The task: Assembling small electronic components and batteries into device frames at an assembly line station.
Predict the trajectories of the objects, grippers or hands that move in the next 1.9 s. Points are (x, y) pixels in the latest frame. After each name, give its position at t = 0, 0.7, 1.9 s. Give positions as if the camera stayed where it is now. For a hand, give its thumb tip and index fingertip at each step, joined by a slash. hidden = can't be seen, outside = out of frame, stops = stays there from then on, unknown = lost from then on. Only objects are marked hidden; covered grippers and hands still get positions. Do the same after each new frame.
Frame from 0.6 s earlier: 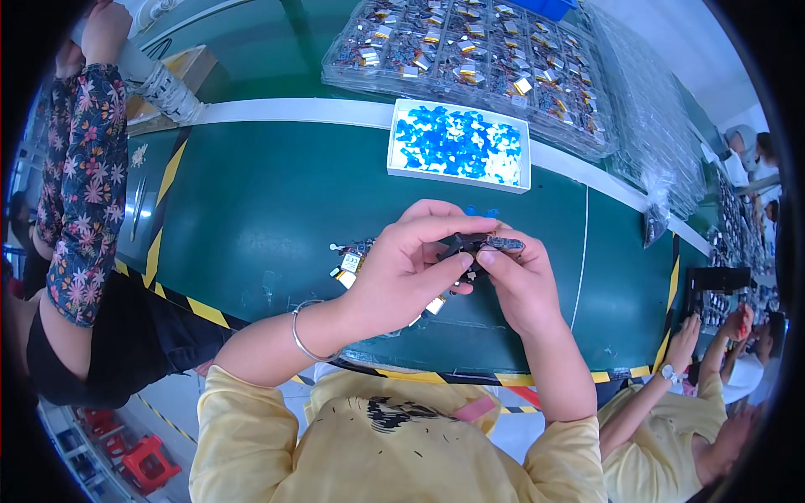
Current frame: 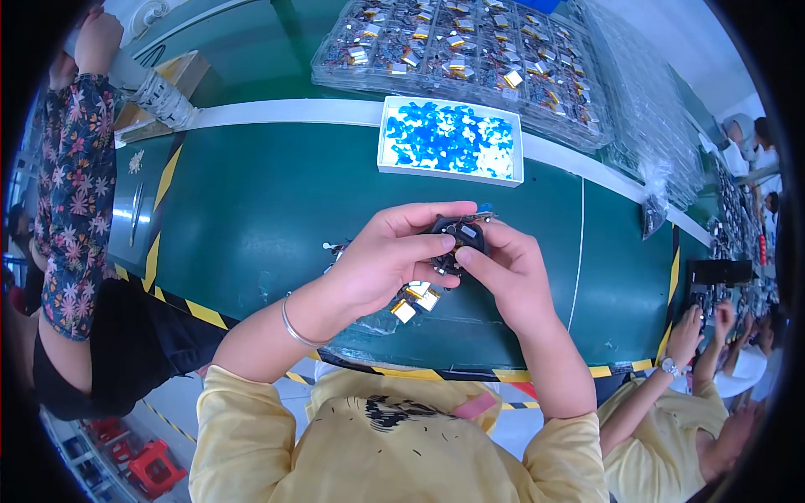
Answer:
black round device frame: (458, 243) (637, 254) (634, 256)
small circuit board with battery: hidden (359, 245) (430, 229)
left hand: (451, 239)/(471, 208) (350, 248)/(351, 235) (429, 223)/(438, 195)
right hand: (460, 253)/(450, 235) (653, 237)/(656, 236) (461, 255)/(463, 251)

